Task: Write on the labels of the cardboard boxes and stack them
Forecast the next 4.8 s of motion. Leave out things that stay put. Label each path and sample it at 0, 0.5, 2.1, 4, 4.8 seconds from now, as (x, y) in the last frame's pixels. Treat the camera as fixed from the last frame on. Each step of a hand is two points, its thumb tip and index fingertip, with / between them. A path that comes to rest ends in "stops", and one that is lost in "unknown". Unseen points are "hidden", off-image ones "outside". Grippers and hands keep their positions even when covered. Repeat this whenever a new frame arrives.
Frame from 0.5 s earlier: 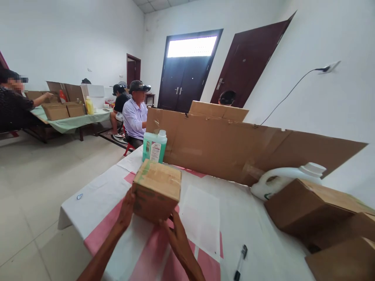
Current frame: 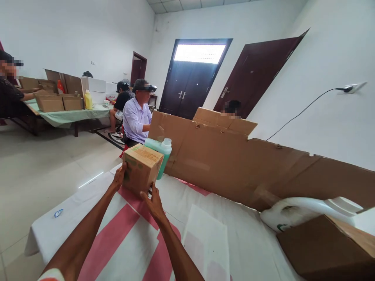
left hand: (126, 162)/(131, 166) (144, 183)/(124, 171) unknown

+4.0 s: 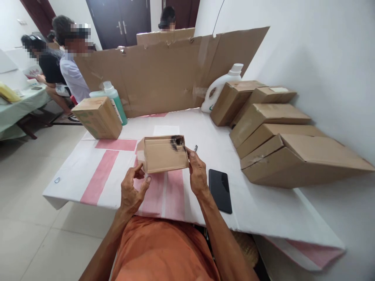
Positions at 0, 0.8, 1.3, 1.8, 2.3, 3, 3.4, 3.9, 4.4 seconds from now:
taped brown box with torn corner: (165, 154) (169, 173) (184, 183) (182, 185) (182, 181) (184, 181) (184, 184) stops
pen with black cap: (196, 148) hidden hidden hidden hidden (215, 148) (207, 143) (197, 149) (205, 144)
left hand: (149, 177)/(144, 164) (150, 173)/(154, 162) (171, 153)/(171, 153) (167, 156)/(170, 153) (169, 157)/(168, 153) (168, 158)/(170, 154) (171, 160)/(171, 154) (174, 173)/(168, 153) (175, 173)/(169, 153)

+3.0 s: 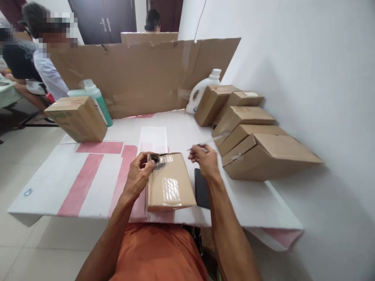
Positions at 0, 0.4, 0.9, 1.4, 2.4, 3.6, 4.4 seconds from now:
black smartphone: (202, 188) (202, 188) (202, 188) (202, 188) (202, 188) (184, 156) (163, 156)
taped brown box with torn corner: (170, 182) (170, 185) (165, 186) (167, 186) (168, 180) (163, 192) (161, 201)
pen with black cap: (198, 148) (190, 143) (180, 150) (188, 144) (185, 162) hidden hidden
left hand: (153, 160)/(156, 156) (156, 162)/(156, 156) (159, 175)/(154, 155) (160, 175)/(154, 155) (160, 172)/(154, 154) (158, 173)/(154, 156) (157, 173)/(154, 157)
right hand: (191, 145)/(193, 150) (162, 148)/(165, 152) (153, 161)/(157, 161) (162, 158)/(164, 159) (183, 179)/(185, 177) (198, 154)/(172, 161) (176, 147)/(156, 155)

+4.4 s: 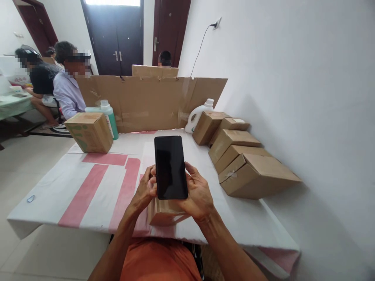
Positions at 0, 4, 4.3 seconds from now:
black smartphone: (171, 167) (172, 184) (179, 182)
right hand: (183, 159)/(166, 165) (179, 172)/(166, 176) (188, 169)/(169, 174)

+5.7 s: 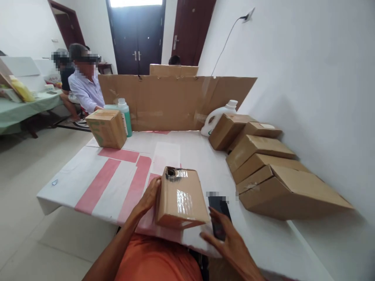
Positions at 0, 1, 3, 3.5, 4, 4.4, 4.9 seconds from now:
taped brown box with torn corner: (180, 198) (154, 188) hidden (99, 140) stops
taped brown box with torn corner: (287, 194) (287, 194) (287, 194) (274, 191) (260, 181) (168, 170) (176, 173)
left hand: (159, 180)/(166, 179) (134, 182)/(139, 178) unknown
right hand: (204, 227)/(208, 210) (175, 190)/(171, 184) (244, 182)/(241, 177) (328, 225)/(293, 208) (282, 216)/(275, 199) (183, 189)/(183, 178) unknown

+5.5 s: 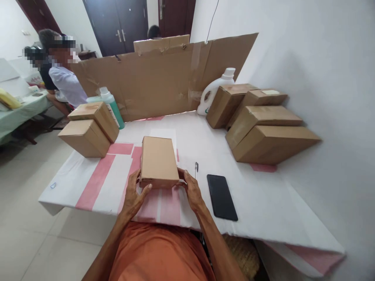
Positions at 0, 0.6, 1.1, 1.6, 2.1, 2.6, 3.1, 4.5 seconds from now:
taped brown box with torn corner: (159, 162) (147, 170) (155, 175) (166, 178) (166, 193) (171, 233) (166, 225) (173, 217)
pen with black cap: (196, 170) (196, 170) (196, 170) (196, 170) (196, 170) (196, 170) (196, 170) (234, 192)
left hand: (150, 184)/(142, 171) (116, 178)/(127, 175) (135, 175)/(141, 167) (155, 157)/(156, 156) (172, 160)/(172, 159) (168, 184)/(170, 179) (155, 193)/(155, 182) (192, 204)/(179, 177)
right hand: (184, 171)/(173, 168) (153, 203)/(151, 177) (183, 193)/(176, 183) (184, 159)/(185, 157) (178, 163)/(175, 161) (175, 183)/(170, 182) (181, 185)/(174, 182) (199, 184)/(193, 186)

